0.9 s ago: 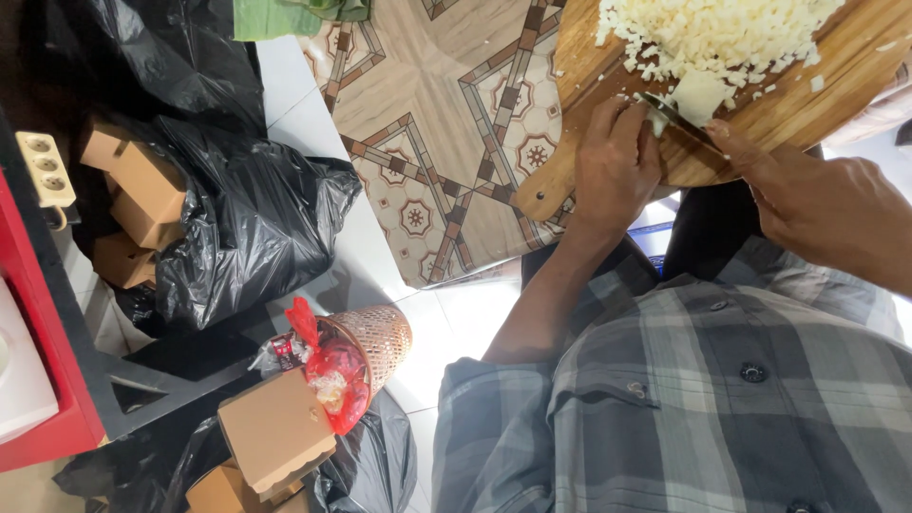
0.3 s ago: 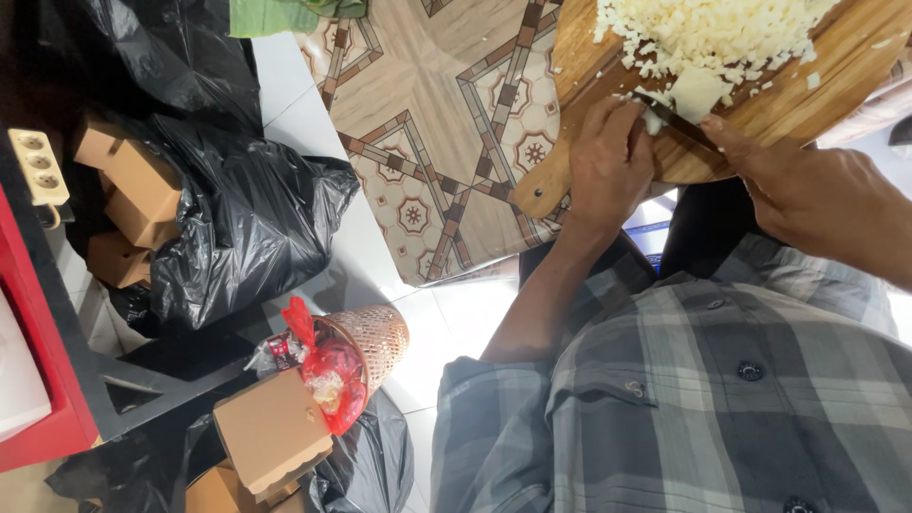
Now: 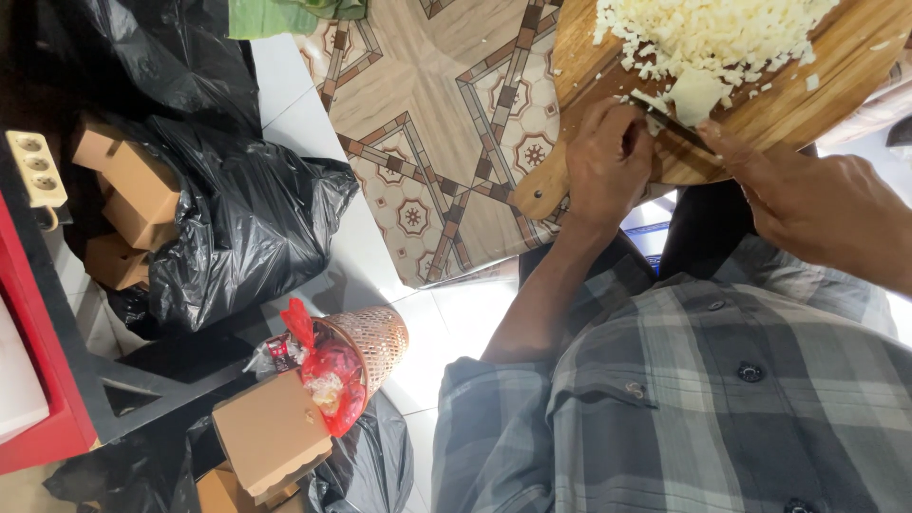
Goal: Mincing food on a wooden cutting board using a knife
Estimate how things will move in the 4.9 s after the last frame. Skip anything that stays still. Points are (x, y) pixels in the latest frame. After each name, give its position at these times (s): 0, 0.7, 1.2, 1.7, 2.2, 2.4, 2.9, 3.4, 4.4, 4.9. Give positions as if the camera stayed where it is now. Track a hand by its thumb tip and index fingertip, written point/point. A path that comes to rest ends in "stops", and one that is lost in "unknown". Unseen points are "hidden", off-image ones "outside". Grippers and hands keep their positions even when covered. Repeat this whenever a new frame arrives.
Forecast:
dark-bladed kitchen knife: (684, 131) (688, 136) (687, 138) (696, 149) (744, 151) (735, 132) (699, 142) (702, 135) stops
left hand: (635, 130)/(643, 123) (632, 126)/(643, 121) (638, 123)/(641, 103) (653, 131)/(662, 118) (662, 133)/(660, 121) (663, 114)/(653, 113) (636, 125)/(648, 106) (647, 117)/(655, 100) (643, 110)/(647, 93) (623, 98)/(624, 92)
right hand: (754, 198)/(709, 124) (752, 188)/(710, 121) (746, 192)/(706, 119) (762, 203)/(710, 141) (813, 199)/(772, 140) (785, 190)/(767, 124) (738, 212)/(726, 132) (738, 205)/(726, 127) stops

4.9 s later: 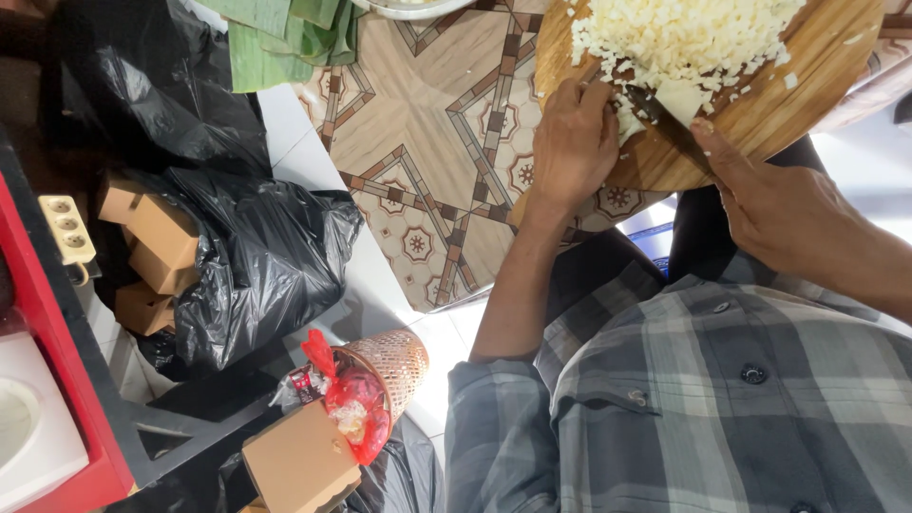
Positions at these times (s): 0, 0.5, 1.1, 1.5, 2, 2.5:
left hand: (604, 111)/(605, 105) (628, 138)/(614, 97) (631, 125)/(624, 112) (629, 130)/(624, 109) stops

